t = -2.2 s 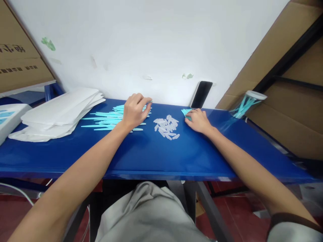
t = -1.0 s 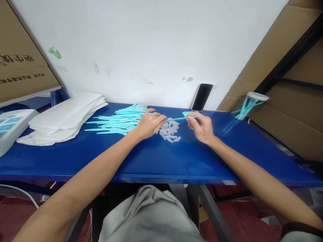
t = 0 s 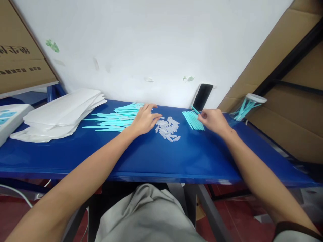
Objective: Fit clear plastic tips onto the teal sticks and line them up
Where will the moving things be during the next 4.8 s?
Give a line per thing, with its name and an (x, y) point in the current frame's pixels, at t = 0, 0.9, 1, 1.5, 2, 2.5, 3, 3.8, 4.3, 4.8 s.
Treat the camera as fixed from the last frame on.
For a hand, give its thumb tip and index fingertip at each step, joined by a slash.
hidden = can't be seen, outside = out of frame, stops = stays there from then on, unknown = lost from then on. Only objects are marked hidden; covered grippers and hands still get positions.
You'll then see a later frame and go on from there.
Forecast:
teal plastic stick: hidden hidden hidden hidden (152, 107) (179, 118) (170, 121) (196, 115) (187, 120) (187, 120)
left hand: (159, 117)/(161, 117) (145, 107)/(147, 107) (145, 107)/(146, 108) (142, 114)/(142, 113) (151, 107)/(153, 106) (173, 126)/(176, 123) (168, 121)/(162, 122) (157, 117)/(155, 114) (148, 116)/(147, 115) (150, 116)/(149, 116)
right hand: (200, 116)/(201, 119) (194, 124)/(195, 121) (194, 124)/(192, 118) (194, 123)/(191, 120) (187, 124)/(183, 120) (181, 123)/(183, 122) (179, 124)/(176, 123) (198, 116)/(193, 113) (195, 120)/(193, 120) (196, 120)/(194, 119)

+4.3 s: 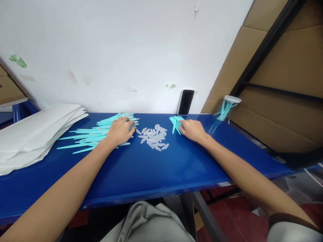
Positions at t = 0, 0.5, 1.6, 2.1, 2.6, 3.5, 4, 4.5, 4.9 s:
teal plastic stick: hidden hidden hidden hidden hidden (133, 118) (162, 128) (180, 111) (183, 121)
left hand: (135, 126)/(134, 125) (136, 127)/(136, 126) (136, 127)/(136, 126) (136, 128)/(136, 127) (131, 124)/(130, 121) (135, 118)/(136, 117) (154, 131)/(151, 129) (141, 123)/(135, 129) (143, 127)/(141, 125)
right hand: (183, 125)/(181, 125) (183, 125)/(181, 125) (176, 128)/(177, 126) (177, 127)/(179, 127) (177, 127)/(177, 123) (163, 139)/(167, 145) (167, 130)/(161, 125) (186, 117)/(181, 112) (184, 120)/(181, 119)

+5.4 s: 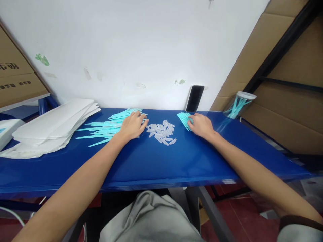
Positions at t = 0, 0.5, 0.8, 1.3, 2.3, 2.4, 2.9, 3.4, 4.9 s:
teal plastic stick: hidden hidden hidden hidden hidden hidden (133, 111) (178, 151) (194, 111)
left hand: (147, 120)/(145, 119) (137, 119)/(135, 117) (135, 119)/(132, 117) (134, 119)/(133, 118) (135, 117)/(129, 125) (138, 120)/(132, 127) (137, 107)/(131, 119) (219, 207)/(194, 185) (148, 108)/(147, 114)
right hand: (190, 120)/(189, 120) (186, 122)/(187, 121) (186, 123)/(186, 121) (185, 123)/(186, 122) (184, 121)/(182, 121) (183, 122)/(182, 123) (178, 128)/(175, 129) (167, 145)/(163, 144) (197, 116)/(193, 110)

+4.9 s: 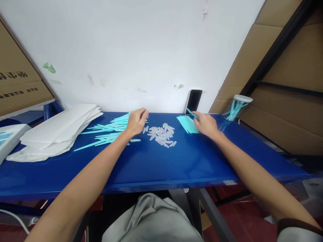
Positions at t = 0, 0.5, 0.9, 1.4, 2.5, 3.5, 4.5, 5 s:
teal plastic stick: (193, 114) (192, 120) (191, 122) (190, 122) (191, 122) hidden hidden hidden
teal plastic stick: hidden hidden hidden hidden hidden hidden (134, 105) (173, 134)
left hand: (149, 112)/(148, 118) (129, 110)/(124, 118) (133, 113)/(130, 123) (136, 117)/(133, 124) (136, 119)/(133, 126) (140, 124)/(140, 121) (135, 107)/(136, 104) (170, 142)/(171, 141)
right hand: (196, 118)/(192, 113) (194, 121)/(190, 118) (191, 123)/(189, 121) (189, 123)/(187, 121) (190, 122)/(188, 120) (195, 121)/(190, 118) (183, 122)/(181, 122) (175, 132)/(169, 127)

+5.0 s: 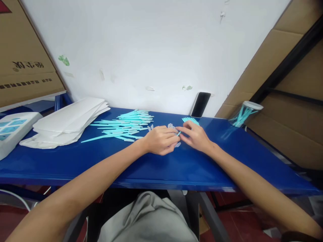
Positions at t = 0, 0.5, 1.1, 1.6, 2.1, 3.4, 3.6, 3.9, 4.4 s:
teal plastic stick: (178, 134) (168, 127) (177, 126) (195, 112) (183, 125) hidden hidden hidden hidden
left hand: (175, 143)/(176, 142) (167, 128)/(161, 129) (171, 128)/(164, 135) (168, 129)/(157, 135) (159, 124)/(152, 126) (144, 118)/(144, 120) (145, 120)/(146, 120) (145, 119)/(146, 121) (144, 122)/(144, 122)
right hand: (180, 133)/(175, 127) (177, 133)/(169, 128) (181, 126)/(177, 126) (199, 117)/(196, 113) (186, 128)/(184, 128) (187, 130)/(186, 131) (188, 129)/(187, 129) (190, 126)/(186, 126) (181, 130)/(175, 133)

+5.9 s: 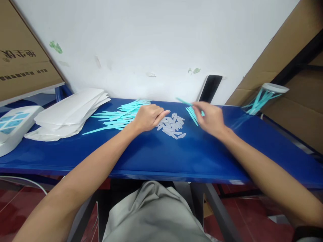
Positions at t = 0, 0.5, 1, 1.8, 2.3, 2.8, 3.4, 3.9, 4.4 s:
teal plastic stick: (188, 104) (201, 110) (197, 113) hidden hidden hidden hidden hidden hidden
teal plastic stick: hidden hidden hidden hidden hidden (153, 102) (184, 115) (190, 100) (192, 104)
left hand: (169, 114)/(158, 121) (167, 119)/(165, 116) (149, 109)/(147, 108) (147, 111)/(148, 109) (147, 109)/(148, 109) (154, 101)/(158, 99) (169, 116)/(178, 113) (162, 109)/(166, 106) (158, 113)/(162, 109)
right hand: (196, 106)/(190, 105) (201, 110)/(196, 108) (197, 113)/(194, 113) (192, 117)/(194, 117) (191, 117)/(191, 118) (191, 116)/(190, 109) (186, 117)/(183, 117) (196, 107)/(194, 109) (196, 108)/(192, 104)

